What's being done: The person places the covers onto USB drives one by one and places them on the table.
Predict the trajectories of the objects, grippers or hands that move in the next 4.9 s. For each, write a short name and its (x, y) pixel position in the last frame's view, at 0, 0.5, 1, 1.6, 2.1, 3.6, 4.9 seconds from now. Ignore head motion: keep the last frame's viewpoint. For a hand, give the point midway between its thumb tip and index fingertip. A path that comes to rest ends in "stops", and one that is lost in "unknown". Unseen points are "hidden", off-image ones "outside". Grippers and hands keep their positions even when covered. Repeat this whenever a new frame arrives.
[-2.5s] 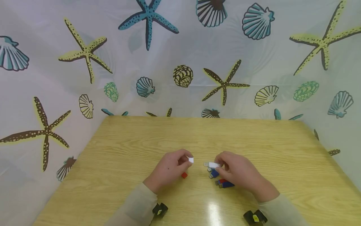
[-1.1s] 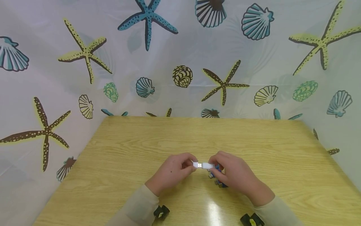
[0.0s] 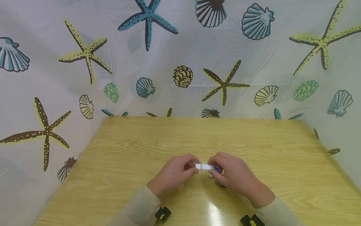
white USB drive: (206, 167) (207, 167) (206, 166) (206, 167) (215, 161) (230, 155) (227, 155)
white USB cap: (199, 166) (199, 167) (199, 166) (198, 166) (207, 160) (223, 155) (222, 155)
left hand: (199, 165) (200, 166) (200, 166) (199, 164) (196, 162) (193, 160) (184, 164)
right hand: (209, 166) (208, 166) (208, 165) (208, 165) (216, 161) (229, 154) (227, 157)

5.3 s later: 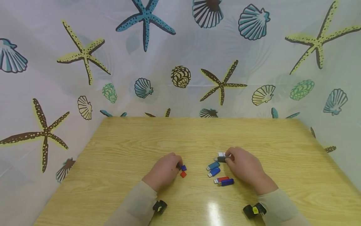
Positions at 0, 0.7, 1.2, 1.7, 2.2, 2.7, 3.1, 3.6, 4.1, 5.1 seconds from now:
black USB drive: (222, 159) (222, 159) (222, 159) (222, 160) (225, 164) (224, 162) (220, 158) (215, 158) (209, 162) (204, 168)
black USB cap: (179, 165) (179, 164) (183, 163) (184, 163) (185, 164) (185, 163) (186, 163) (187, 163) (190, 163) (196, 168)
left hand: (181, 165) (181, 162) (185, 161) (186, 162) (187, 163) (187, 163) (187, 163) (189, 162) (191, 161) (196, 165)
right hand: (225, 157) (225, 157) (223, 158) (221, 159) (224, 163) (223, 160) (220, 157) (215, 158) (209, 161) (204, 165)

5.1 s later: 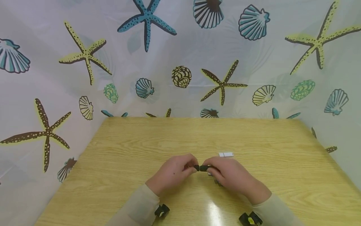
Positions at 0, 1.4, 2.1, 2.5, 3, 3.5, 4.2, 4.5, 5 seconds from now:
black USB drive: (205, 168) (207, 168) (215, 160) (217, 161) (216, 157) stops
black USB cap: (197, 168) (201, 167) (210, 159) (212, 159) (211, 155) stops
left hand: (197, 165) (197, 162) (194, 161) (194, 161) (187, 159) (187, 164) (184, 169) (182, 170) (184, 165)
right hand: (205, 165) (207, 167) (216, 159) (218, 159) (217, 159) (216, 160) (215, 161) (215, 161) (214, 168)

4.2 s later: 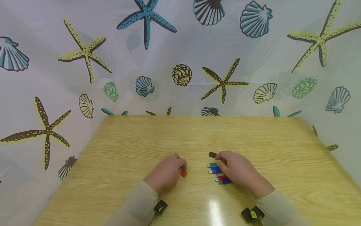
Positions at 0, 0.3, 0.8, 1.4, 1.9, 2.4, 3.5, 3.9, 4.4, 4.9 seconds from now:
dark blue USB drive: (227, 181) (227, 181) (227, 181) (227, 181) (225, 181) (225, 180) (214, 167) (213, 165) (209, 167) (208, 169)
dark blue USB cap: (182, 169) (180, 170) (182, 166) (185, 162) (186, 162) (187, 162) (190, 163) (193, 164) (196, 166) (198, 168)
left hand: (184, 168) (182, 168) (185, 164) (187, 161) (188, 162) (190, 161) (193, 161) (194, 161) (197, 163) (199, 165)
right hand: (215, 159) (216, 160) (215, 166) (223, 171) (226, 175) (225, 177) (215, 165) (213, 162) (209, 164) (208, 165)

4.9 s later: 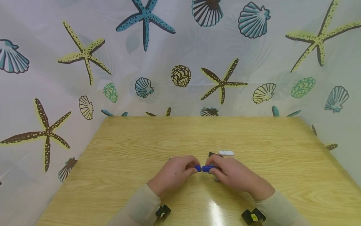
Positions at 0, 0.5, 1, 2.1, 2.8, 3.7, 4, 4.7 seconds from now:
dark blue USB drive: (208, 169) (207, 170) (207, 171) (219, 157) (214, 159) stops
dark blue USB cap: (198, 168) (200, 170) (200, 170) (213, 158) (208, 158) stops
left hand: (199, 165) (201, 167) (201, 166) (196, 163) (192, 160) (186, 167) stops
right hand: (207, 166) (206, 166) (206, 167) (219, 155) (219, 155) (218, 158) stops

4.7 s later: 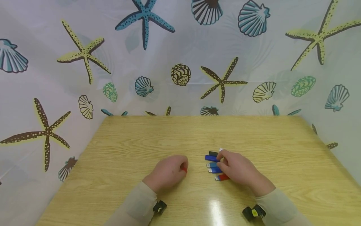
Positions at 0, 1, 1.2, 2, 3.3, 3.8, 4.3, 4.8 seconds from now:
red USB drive: (223, 178) (223, 178) (223, 178) (221, 179) (212, 167) (206, 168) stops
red USB cap: (185, 169) (186, 163) (185, 163) (186, 163) (188, 165) (192, 167) (195, 167) (196, 169)
left hand: (186, 168) (189, 163) (187, 162) (188, 162) (190, 164) (192, 166) (195, 166) (197, 168)
right hand: (217, 160) (217, 164) (218, 165) (222, 175) (212, 166) (208, 166) stops

